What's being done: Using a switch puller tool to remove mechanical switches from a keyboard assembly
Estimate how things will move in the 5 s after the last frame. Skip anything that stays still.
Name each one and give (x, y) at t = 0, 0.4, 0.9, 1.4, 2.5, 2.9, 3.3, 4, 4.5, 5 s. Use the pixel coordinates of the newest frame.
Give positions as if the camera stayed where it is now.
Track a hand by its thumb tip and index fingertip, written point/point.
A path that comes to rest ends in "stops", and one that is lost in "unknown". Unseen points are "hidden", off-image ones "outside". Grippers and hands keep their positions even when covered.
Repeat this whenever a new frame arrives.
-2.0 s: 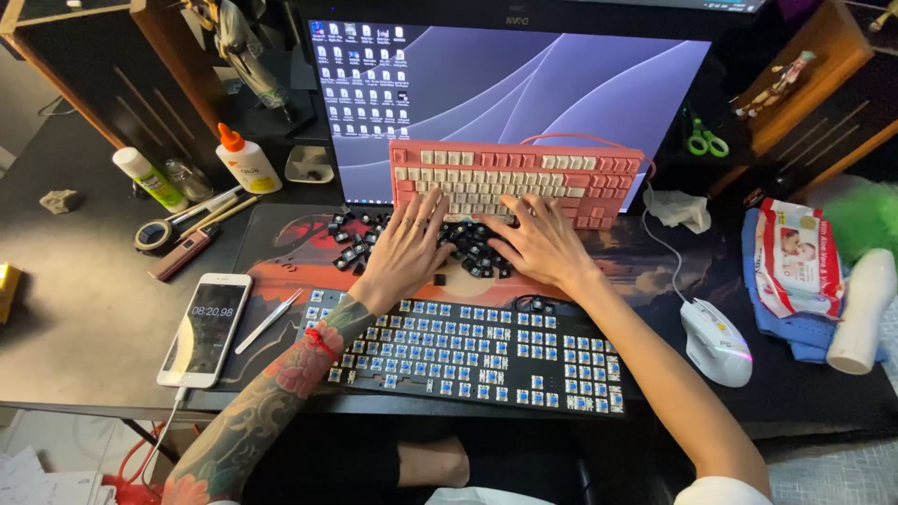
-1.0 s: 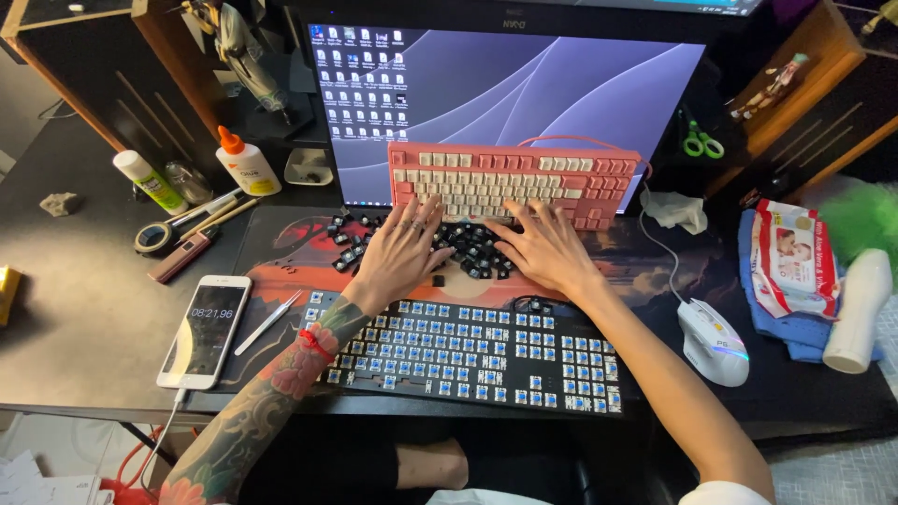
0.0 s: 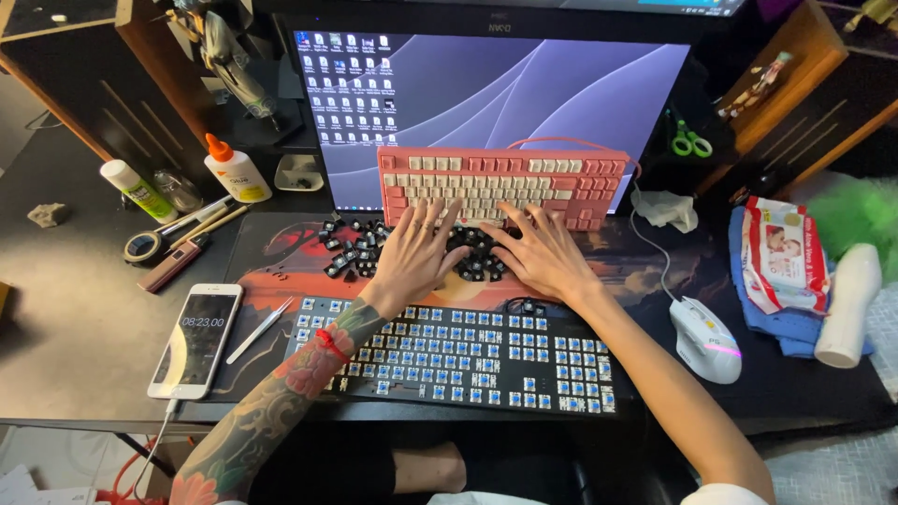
left hand: (471, 250)/(460, 199) (467, 245)/(459, 198) (453, 255)/(447, 209) (456, 255)/(446, 212) (453, 257)/(447, 212) (452, 257)/(446, 213) (451, 256)/(446, 212) (448, 257)/(437, 213) stops
right hand: (494, 249)/(487, 226) (491, 250)/(485, 229) (492, 246)/(485, 224) (488, 242)/(478, 212) (526, 248)/(517, 221) (509, 244)/(502, 220) (494, 242)/(486, 217) (474, 227)/(465, 198) (477, 229)/(471, 207) (459, 241)/(462, 222)

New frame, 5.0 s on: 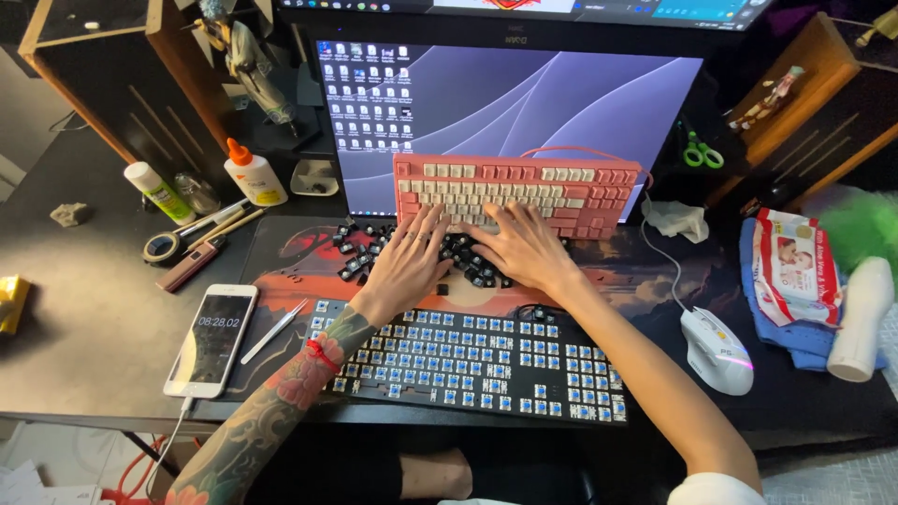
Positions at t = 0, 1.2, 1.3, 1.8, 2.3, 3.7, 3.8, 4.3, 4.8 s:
left hand: (455, 262)/(450, 219) (467, 257)/(456, 212) (465, 258)/(453, 212) (470, 261)/(454, 219) (470, 264)/(457, 219) (473, 252)/(467, 202) (472, 253)/(467, 202) (455, 256)/(451, 211) (460, 258)/(456, 213)
right hand: (472, 247)/(475, 228) (507, 254)/(505, 237) (505, 254)/(501, 235) (504, 254)/(503, 237) (485, 233)/(475, 204) (505, 248)/(498, 227) (502, 245)/(495, 224) (501, 246)/(488, 220) (541, 253)/(531, 224)

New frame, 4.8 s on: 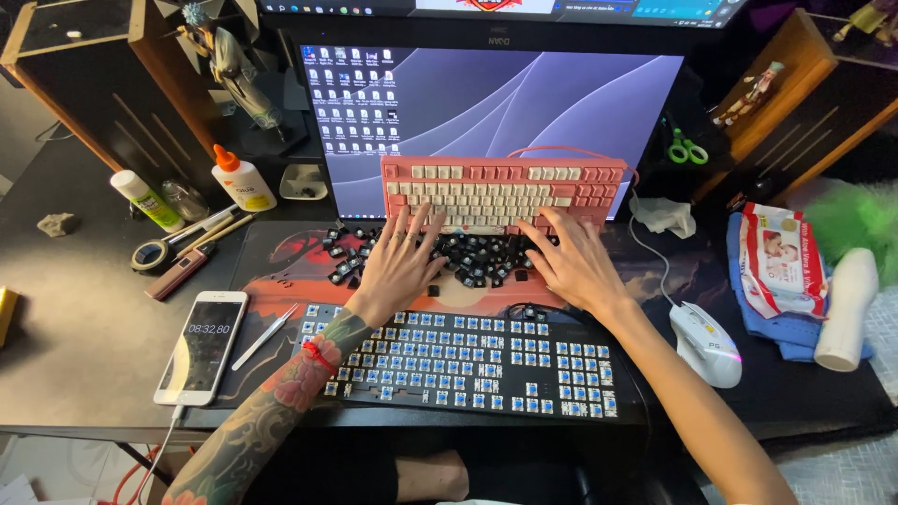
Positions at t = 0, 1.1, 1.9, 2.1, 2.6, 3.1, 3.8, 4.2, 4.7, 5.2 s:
black-handled screwdriver: hidden hidden hidden hidden hidden (577, 307) (610, 329) (621, 354) (559, 287) (552, 278)
left hand: (449, 259)/(444, 214) (456, 256)/(445, 212) (454, 258)/(447, 210) (451, 260)/(440, 210) (454, 281)/(447, 232) (382, 282)/(386, 281) (315, 329)/(323, 301) (314, 345)/(330, 313) (498, 301)/(498, 304) (524, 300)/(511, 296)
right hand: (529, 251)/(519, 223) (489, 257)/(488, 238) (463, 240)/(458, 205) (487, 245)/(480, 213) (532, 256)/(528, 224) (585, 318)/(584, 308) (582, 379)/(610, 328) (598, 424)/(623, 353) (542, 307)/(558, 295) (542, 312)/(554, 293)

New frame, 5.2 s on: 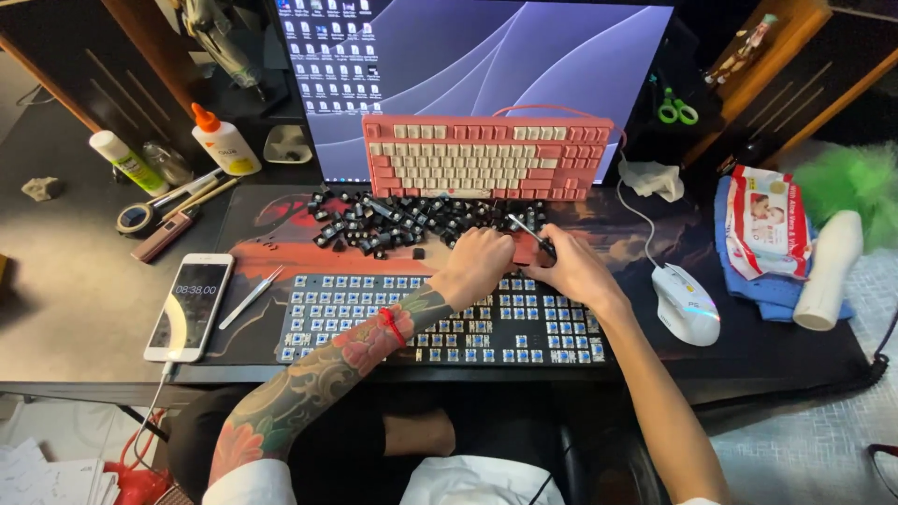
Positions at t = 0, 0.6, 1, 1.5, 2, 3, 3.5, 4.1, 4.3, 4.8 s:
black-handled screwdriver: (536, 240) (574, 227) (587, 218) (514, 216) (506, 210) (612, 257) (611, 281) (599, 279) (597, 277) (557, 284)
silver tweezers: (250, 299) (250, 299) (250, 299) (250, 299) (266, 281) (300, 245) (299, 259) (305, 264) (330, 256) (406, 270)
left hand: (512, 265)/(498, 261) (520, 276)/(510, 264) (531, 276)/(529, 267) (470, 237)/(465, 227) (335, 218)/(330, 216) (302, 253)/(299, 243) (303, 266)/(300, 263) (315, 269)/(320, 254) (351, 259)/(358, 253) (408, 273)/(406, 270)
right hand: (526, 274)/(538, 255) (555, 253)/(560, 243) (558, 243)/(570, 232) (496, 235)/(508, 218) (495, 221)/(498, 212) (615, 275)/(614, 249) (611, 299)/(612, 274) (603, 296)/(609, 267) (599, 292)/(606, 267) (551, 291)/(551, 277)

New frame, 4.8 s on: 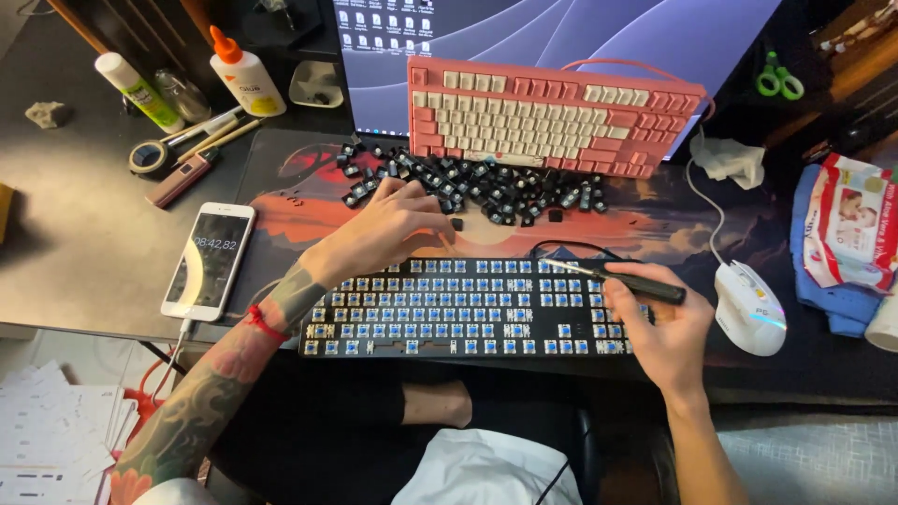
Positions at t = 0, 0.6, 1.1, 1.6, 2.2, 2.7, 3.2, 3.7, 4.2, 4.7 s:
black-handled screwdriver: (620, 279) (540, 241) (669, 238) (634, 232) (663, 259) (663, 259) (663, 259) (663, 259) hidden hidden
left hand: (444, 246)/(442, 243) (460, 239)/(453, 241) (459, 238)/(453, 240) (459, 213)/(441, 195) (431, 167)/(470, 122) (428, 169)/(463, 127) (422, 171)/(450, 127) stops
right hand: (608, 284)/(610, 268) (518, 242)/(518, 244) (662, 249)/(664, 229) (629, 235)/(634, 227) (519, 181)/(517, 160) (520, 185)/(520, 164) (511, 168)/(502, 135) (515, 166)/(511, 138) (510, 182)/(509, 160) (550, 183)/(546, 158)

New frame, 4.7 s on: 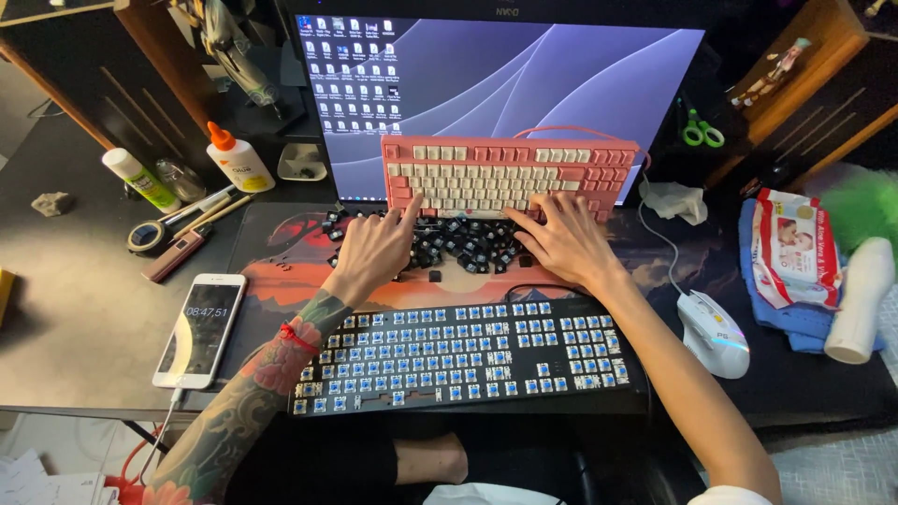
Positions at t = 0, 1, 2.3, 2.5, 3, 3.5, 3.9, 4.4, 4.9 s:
black-handled screwdriver: hidden hidden (578, 262) (590, 269) (611, 272) (494, 297) (476, 290) (449, 293) (448, 304)
silver tweezers: hidden hidden hidden hidden (414, 299) (435, 295) stops
left hand: (401, 233)/(420, 193) (398, 231)/(417, 195) (413, 262)/(419, 229) (409, 268)/(416, 265) (413, 298)/(418, 295) (433, 291)/(433, 290) (438, 292)/(437, 293) stops
right hand: (516, 235)/(511, 213) (552, 231)/(543, 206) (571, 272)/(573, 268) (580, 286)/(580, 281) (623, 287)/(618, 271) (496, 308)/(494, 299) (475, 299)/(474, 296) (459, 299)/(463, 305) (473, 310)/(470, 302)

